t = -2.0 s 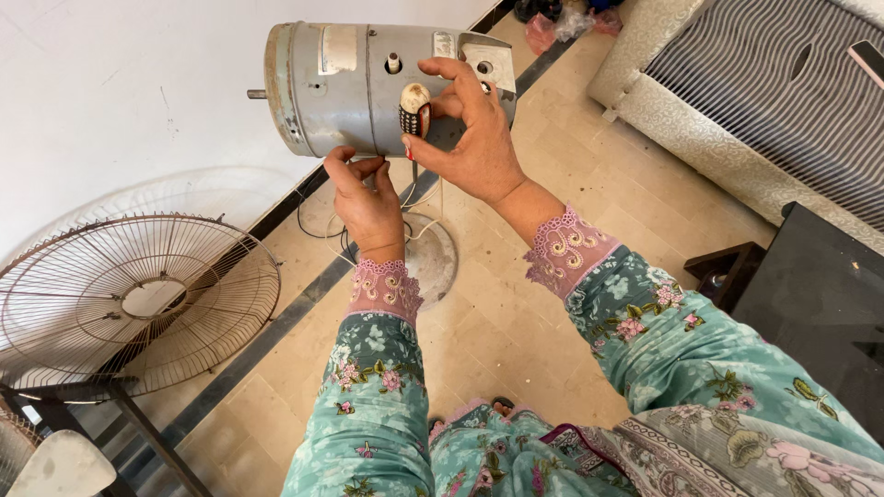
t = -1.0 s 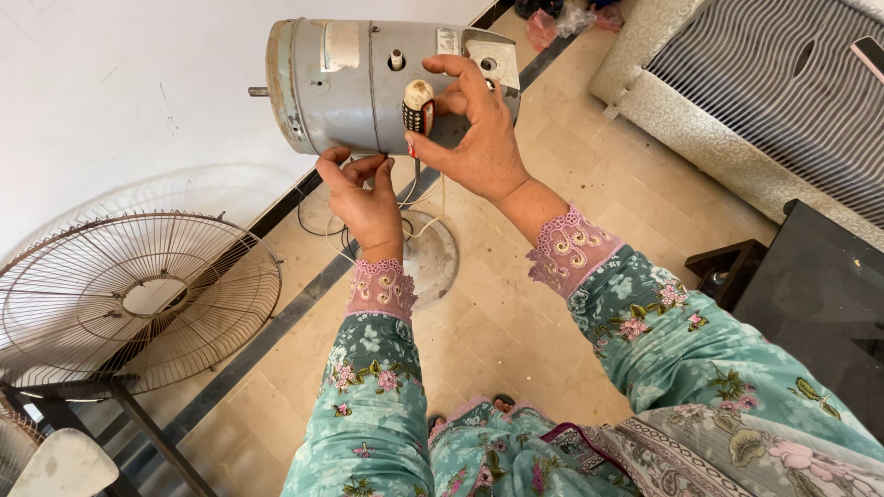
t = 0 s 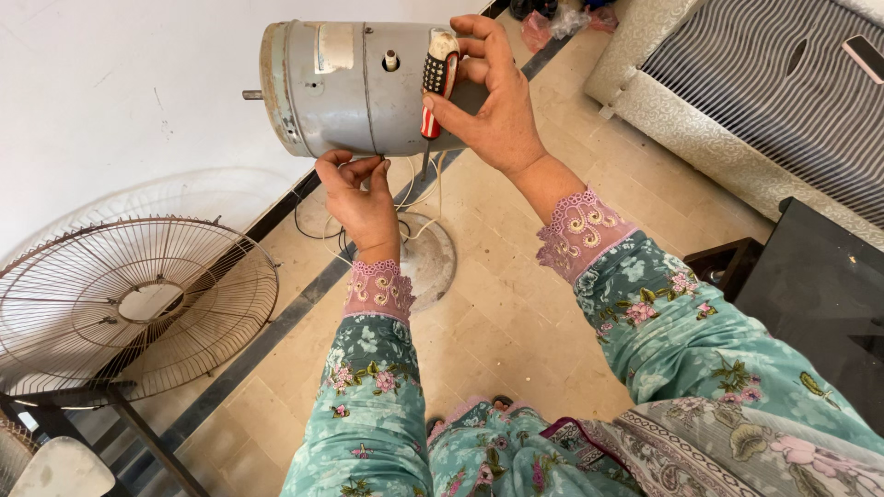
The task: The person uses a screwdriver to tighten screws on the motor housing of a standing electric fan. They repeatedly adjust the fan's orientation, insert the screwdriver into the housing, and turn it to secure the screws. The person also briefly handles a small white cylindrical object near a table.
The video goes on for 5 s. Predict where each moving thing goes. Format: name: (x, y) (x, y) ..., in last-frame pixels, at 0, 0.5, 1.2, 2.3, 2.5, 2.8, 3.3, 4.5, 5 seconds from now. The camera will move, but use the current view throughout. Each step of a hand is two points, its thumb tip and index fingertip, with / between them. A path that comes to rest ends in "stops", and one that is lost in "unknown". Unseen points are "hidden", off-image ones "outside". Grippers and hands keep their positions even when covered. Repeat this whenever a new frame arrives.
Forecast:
screwdriver with stars-and-stripes handle: (434, 99) (431, 102) (430, 101) (379, 200) (340, 242) (348, 235) (371, 144) (388, 82) (301, 129)
gray motor housing of pedestal fan: (377, 90) (374, 91) (372, 89) (341, 151) (312, 194) (321, 296) stops
small metal screw: (383, 157) (382, 159) (379, 156) (343, 195) (311, 210) (280, 211) (345, 170) (372, 124) (389, 180)
left hand: (382, 163)/(350, 155) (385, 164)/(341, 156) (379, 163)/(343, 157) (348, 202)/(317, 197) (314, 215)/(280, 213) (281, 218)/(240, 209) (343, 173)/(302, 145) (399, 143)/(335, 56) (328, 152)/(305, 97)
right hand: (426, 102)/(459, 23) (420, 103)/(449, 19) (426, 109)/(455, 27) (376, 212)/(402, 154) (337, 256)/(357, 197) (348, 230)/(368, 182) (375, 168)/(356, 106) (386, 128)/(384, 114) (395, 183)/(398, 176)

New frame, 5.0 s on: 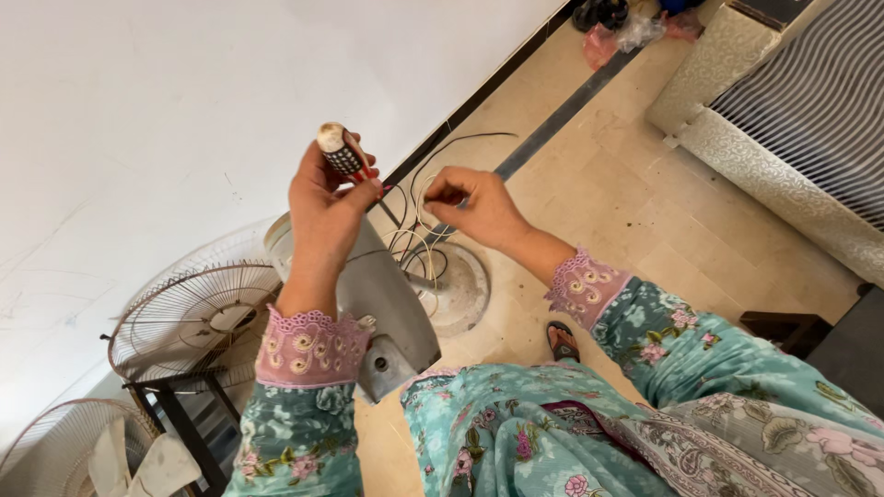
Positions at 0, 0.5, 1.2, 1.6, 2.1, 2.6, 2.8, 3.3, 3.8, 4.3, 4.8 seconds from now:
screwdriver with stars-and-stripes handle: (354, 167) (302, 201) (319, 153) (307, 176) (316, 212) (324, 206) (354, 229) (452, 295) (501, 281) (467, 260) (333, 230)
gray motor housing of pedestal fan: (366, 297) (366, 297) (399, 231) (401, 209) (392, 157) (412, 155) (427, 158) (411, 188) (398, 221) (369, 221) (361, 191)
small metal screw: (424, 204) (407, 271) hidden hidden hidden hidden hidden hidden hidden hidden hidden
left hand: (374, 184)/(357, 142) (323, 201)/(289, 171) (330, 157)/(330, 140) (320, 182)/(317, 175) (332, 212)/(327, 212) (336, 207)/(332, 196) (365, 235)/(360, 211) (464, 308)/(461, 270) (510, 296)/(491, 242) (473, 278)/(445, 223) (347, 238)/(326, 200)
right hand: (430, 206)/(432, 201) (413, 274)/(414, 267) (427, 309)/(428, 303) (471, 244)/(472, 236) (464, 108)/(467, 97) (476, 107)/(486, 93) (472, 101)/(481, 90) (421, 156)/(422, 147) (395, 208)/(393, 198) (355, 210)/(354, 199) (388, 190)/(389, 181)

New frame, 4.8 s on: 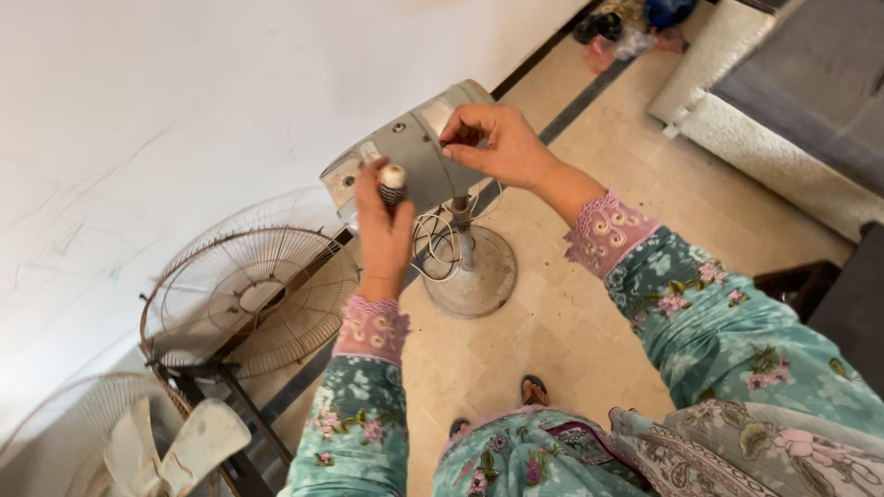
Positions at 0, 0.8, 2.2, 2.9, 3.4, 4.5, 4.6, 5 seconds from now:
screwdriver with stars-and-stripes handle: (392, 193) (432, 148) (377, 92) (384, 93) (395, 108) (406, 114) stops
gray motor housing of pedestal fan: (421, 155) (421, 155) (453, 88) (469, 85) (467, 89) stops
left hand: (406, 202)/(387, 163) (465, 143)/(460, 130) (406, 103)/(390, 92) (409, 73)/(394, 43) (418, 98)/(393, 56) (425, 125)/(427, 88) stops
right hand: (448, 153)/(449, 145) (474, 149)/(481, 137) (471, 149)/(478, 142) (471, 144)/(479, 137) (472, 144)/(477, 145) (474, 151)/(478, 147) (474, 151)/(477, 149) (474, 152)/(465, 160)

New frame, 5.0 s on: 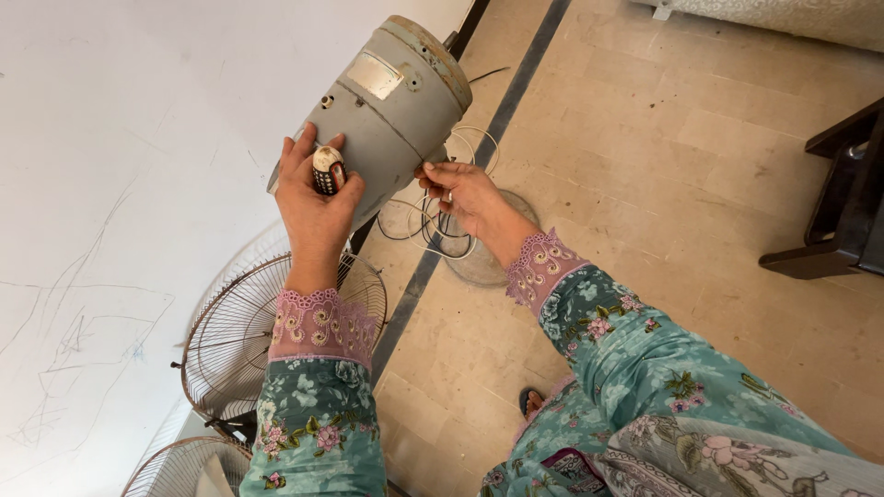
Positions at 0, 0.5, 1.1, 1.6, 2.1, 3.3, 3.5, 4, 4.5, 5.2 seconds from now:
screwdriver with stars-and-stripes handle: (329, 177) (331, 179) (331, 179) (330, 182) (338, 204) (462, 232) (461, 230) (458, 225) (458, 225) (462, 234)
gray motor housing of pedestal fan: (378, 124) (375, 125) (372, 124) (369, 127) (371, 144) stops
small metal screw: (423, 163) (421, 161) (421, 163) (418, 164) (427, 169) (391, 192) (391, 192) (394, 180) (397, 178) (412, 178)
left hand: (353, 180)/(341, 139) (355, 183)/(340, 140) (353, 184)/(339, 142) (354, 189)/(340, 144) (364, 190)/(354, 187) (440, 243)/(438, 234) (439, 220)/(438, 206) (439, 216)/(431, 200) (441, 216)/(435, 202) (446, 220)/(431, 214)
right hand: (426, 166)/(421, 178) (426, 165)/(420, 180) (421, 170)/(426, 169) (419, 171)/(423, 173) (436, 168)/(436, 174) (484, 260)/(486, 226) (481, 266)/(485, 226) (478, 263)/(482, 223) (477, 265)/(481, 224) (468, 271)/(490, 244)

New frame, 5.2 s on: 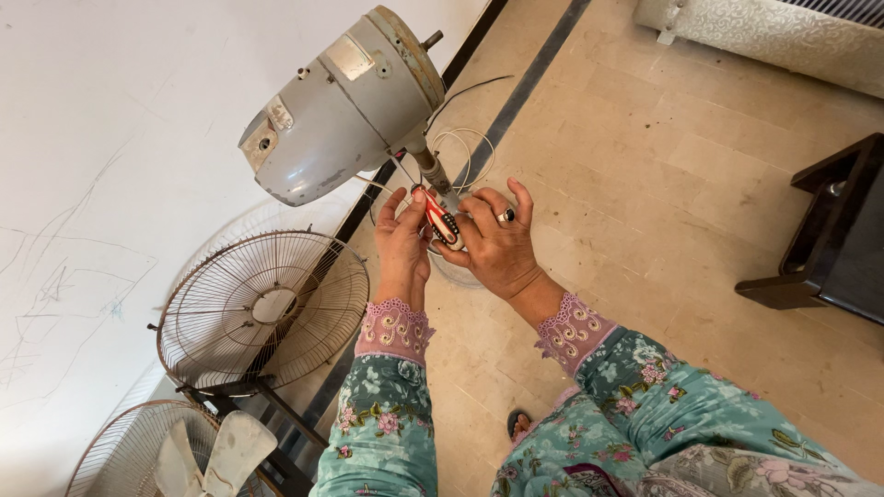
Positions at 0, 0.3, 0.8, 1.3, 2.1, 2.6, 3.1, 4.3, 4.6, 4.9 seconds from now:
screwdriver with stars-and-stripes handle: (432, 208) (434, 206) (439, 205) (440, 204) (447, 204) (449, 204) (447, 202) (450, 204) (454, 205) (451, 216)
small metal screw: (389, 149) (391, 147) (397, 148) (398, 145) (403, 145) stops
left hand: (419, 194)/(405, 188) (422, 189)/(405, 187) (427, 189)/(436, 184) (430, 192)/(439, 183) (436, 191)/(447, 186) (444, 188)/(452, 188) (441, 187)/(448, 186) (442, 187)/(444, 191) (448, 187)/(448, 193) (447, 197)/(453, 198)
right hand: (435, 243)/(458, 219) (439, 236)/(463, 218) (440, 238)/(467, 221) (443, 234)/(467, 215) (450, 232)/(474, 216) (449, 225)/(464, 231) (442, 227)/(465, 221) (442, 219)/(463, 227) (449, 211)/(448, 228) (447, 238)/(463, 236)

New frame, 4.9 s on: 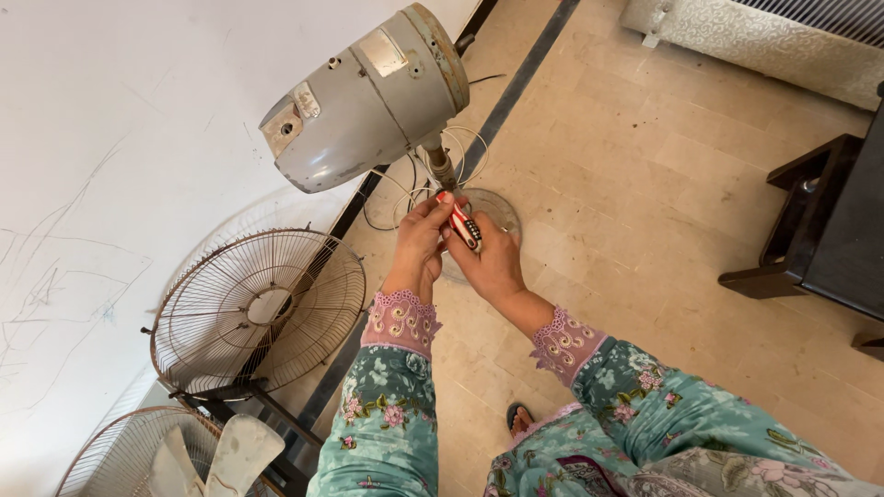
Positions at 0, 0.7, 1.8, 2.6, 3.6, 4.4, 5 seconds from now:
left hand: (449, 193)/(455, 193) (444, 197)/(444, 198) (441, 195)/(433, 195) stops
right hand: (449, 233)/(465, 232) (449, 240)/(454, 222) (448, 234)/(451, 209) stops

